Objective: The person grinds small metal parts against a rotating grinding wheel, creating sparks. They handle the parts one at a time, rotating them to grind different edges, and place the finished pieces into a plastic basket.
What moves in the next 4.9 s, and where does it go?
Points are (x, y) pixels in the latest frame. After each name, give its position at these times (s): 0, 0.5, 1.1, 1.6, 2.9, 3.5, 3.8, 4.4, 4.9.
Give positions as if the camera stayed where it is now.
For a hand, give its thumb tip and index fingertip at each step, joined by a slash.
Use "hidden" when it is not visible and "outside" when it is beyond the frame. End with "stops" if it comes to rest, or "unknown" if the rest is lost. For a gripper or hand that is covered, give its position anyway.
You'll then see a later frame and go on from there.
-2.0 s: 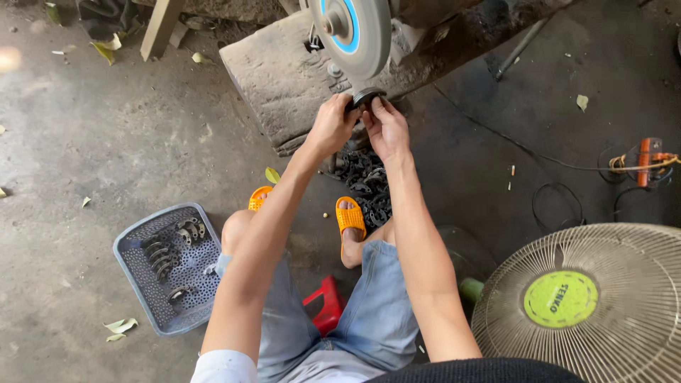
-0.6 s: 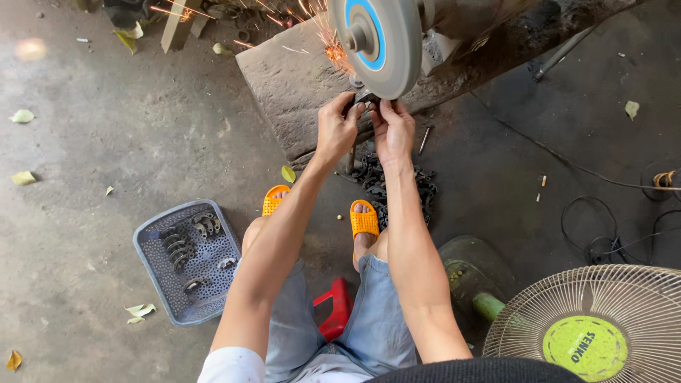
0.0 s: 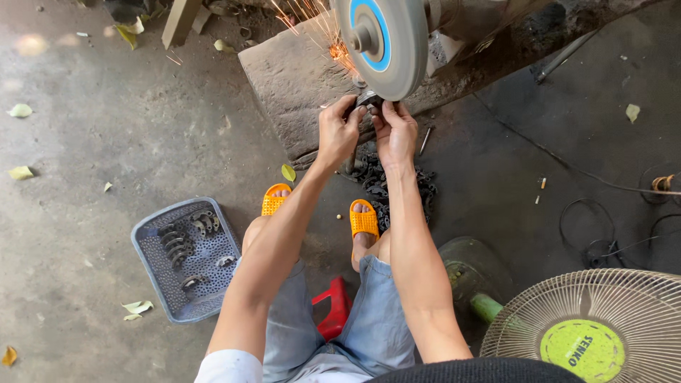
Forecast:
curved dark metal brake shoe: (367, 100) (365, 101) (373, 98) (377, 100) (348, 105) (359, 104) (361, 104) (358, 102) (346, 103)
left hand: (365, 106)/(364, 102) (360, 108)/(362, 103) (371, 102)/(372, 97) (372, 107)/(374, 101) (335, 116)/(334, 109) (353, 118)/(352, 117) (357, 114)/(355, 109) (350, 111)/(348, 107) (334, 111)/(331, 106)
right hand: (388, 99)/(388, 95) (381, 97)/(381, 92) (395, 96)/(395, 94) (392, 94)/(395, 89) (357, 104)/(357, 101) (371, 101)/(370, 98) (376, 101)/(373, 98) (371, 101)/(371, 95) (355, 105)/(352, 101)

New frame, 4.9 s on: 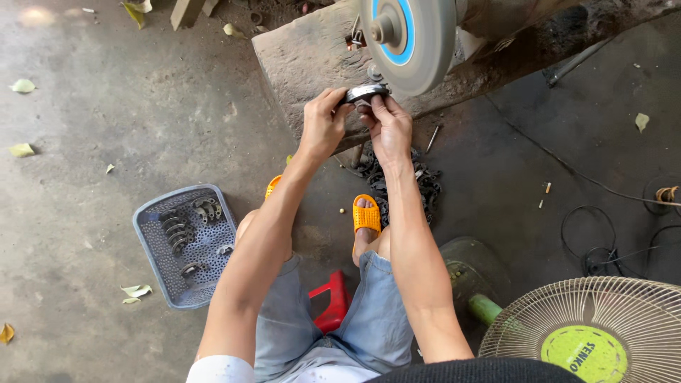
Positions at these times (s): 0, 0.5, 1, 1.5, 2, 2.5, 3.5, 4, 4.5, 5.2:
curved dark metal brake shoe: (366, 94) (386, 98) (381, 94) (369, 87) (388, 99) (380, 91) (378, 97) (380, 93) (383, 92) (365, 93)
left hand: (354, 101)/(351, 96) (377, 110)/(379, 105) (372, 107)/(373, 98) (354, 98)/(354, 94) (377, 111)/(379, 105) (369, 106)/(372, 108) (365, 110)/(366, 99) (372, 104)/(371, 95) (380, 100)/(377, 95) (350, 103)/(349, 98)
right hand: (375, 96)/(372, 91) (402, 93)/(399, 93) (397, 90)/(393, 88) (378, 87)/(376, 84) (404, 98)/(398, 100) (392, 92)/(388, 94) (390, 99)/(386, 97) (395, 95)/(391, 95) (404, 94)/(399, 93) (375, 97)/(372, 95)

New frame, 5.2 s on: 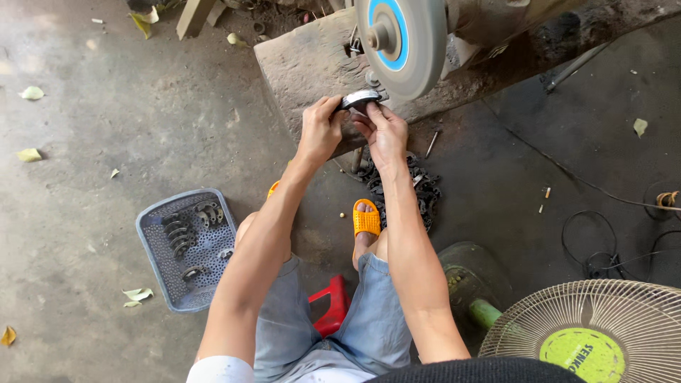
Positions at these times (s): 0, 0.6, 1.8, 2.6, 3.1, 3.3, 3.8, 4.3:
curved dark metal brake shoe: (361, 99) (395, 105) (396, 102) (391, 103) (389, 100) (395, 103) (392, 104) (382, 101)
left hand: (346, 108)/(345, 103) (392, 111)/(388, 116) (394, 106)/(395, 103) (387, 109)/(386, 103) (389, 104)/(385, 100) (392, 107)/(391, 102) (388, 114)/(389, 108) (371, 111)/(372, 100)
right hand: (370, 103)/(367, 101) (415, 98)/(412, 95) (421, 97)/(416, 96) (413, 101)/(410, 100) (412, 98)/(407, 94) (418, 94)/(412, 95) (413, 93)/(408, 93) (397, 104)/(395, 104)

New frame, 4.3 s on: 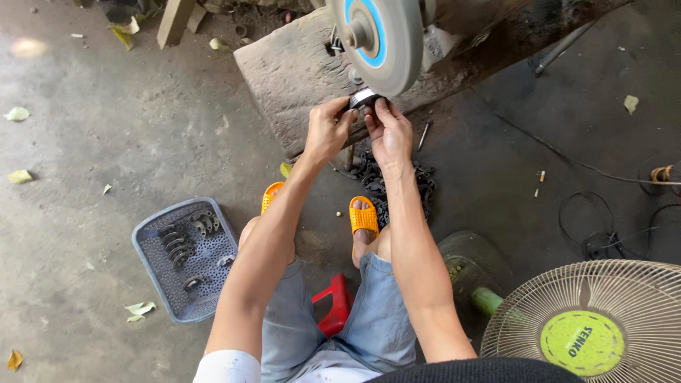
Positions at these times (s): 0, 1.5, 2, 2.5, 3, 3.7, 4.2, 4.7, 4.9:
curved dark metal brake shoe: (364, 98) (352, 100) (353, 95) (355, 94) (338, 101) (354, 92) (357, 93) (348, 97) (357, 98)
left hand: (353, 109)/(354, 97) (341, 112)/(339, 101) (342, 112)/(342, 111) (346, 106)/(344, 102) (323, 113)/(324, 102) (341, 108)/(342, 108) (351, 105)/(351, 101) (334, 110)/(334, 101) (346, 112)/(346, 104)
right hand: (379, 100)/(377, 99) (362, 103)/(360, 101) (362, 96)/(360, 96) (369, 95)/(366, 94) (349, 102)/(347, 99) (365, 95)/(361, 94) (373, 96)/(369, 95) (356, 102)/(354, 99) (369, 101)/(366, 100)

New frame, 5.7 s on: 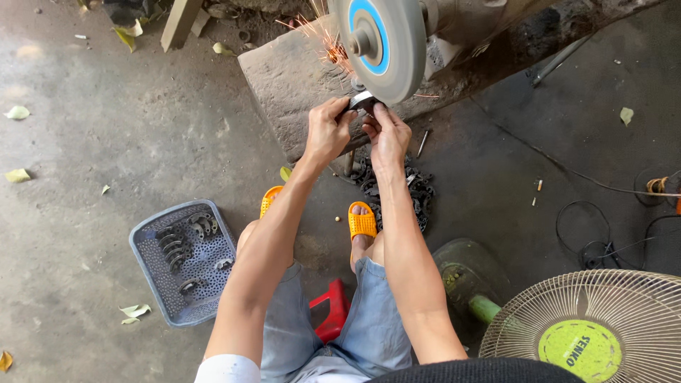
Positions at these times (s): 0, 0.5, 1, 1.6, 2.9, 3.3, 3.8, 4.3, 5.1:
curved dark metal brake shoe: (362, 101) (355, 103) (359, 98) (353, 95) (345, 104) (375, 109) (377, 108) (380, 107) (362, 110)
left hand: (354, 111)/(355, 105) (341, 117)/(341, 109) (350, 111)/(350, 108) (340, 107)/(341, 100) (330, 114)/(330, 108) (366, 119)/(369, 117) (377, 120)/(379, 124) (377, 117)/(379, 117) (351, 122)/(348, 108)
right hand: (377, 105)/(374, 103) (364, 109)/(361, 107) (370, 102)/(367, 102) (365, 99)/(362, 98) (356, 108)/(353, 106) (392, 109)/(390, 108) (398, 100)/(393, 104) (403, 100)/(396, 103) (374, 113)/(371, 111)

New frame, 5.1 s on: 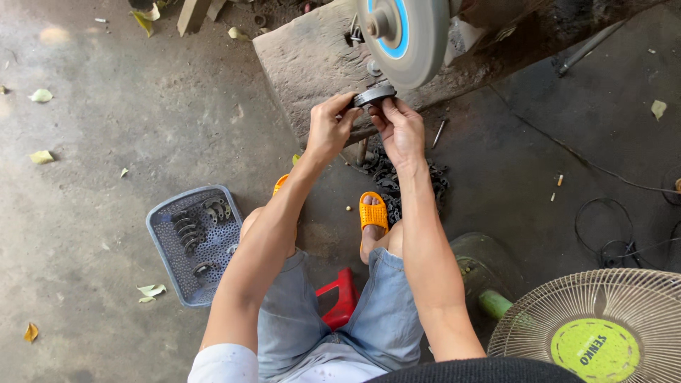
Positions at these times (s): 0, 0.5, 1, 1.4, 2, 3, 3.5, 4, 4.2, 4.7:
curved dark metal brake shoe: (373, 96) (379, 85) (373, 83) (368, 83) (377, 89) (368, 85) (378, 99) (414, 97) (404, 95) (379, 99)
left hand: (362, 108)/(359, 93) (370, 91)/(369, 90) (365, 92)/(362, 92) (358, 91)/(359, 88) (364, 104)/(367, 102) (353, 96)/(353, 92) (361, 110)/(362, 97) (395, 96)/(398, 104) (387, 98)/(388, 105) (373, 118)/(379, 119)
right hand: (386, 99)/(383, 96) (396, 89)/(391, 89) (387, 87)/(383, 87) (384, 87)/(379, 86) (391, 92)/(388, 91) (380, 92)/(377, 89) (390, 105)/(389, 101) (422, 103)/(415, 104) (413, 98)/(407, 98) (392, 95)/(390, 96)

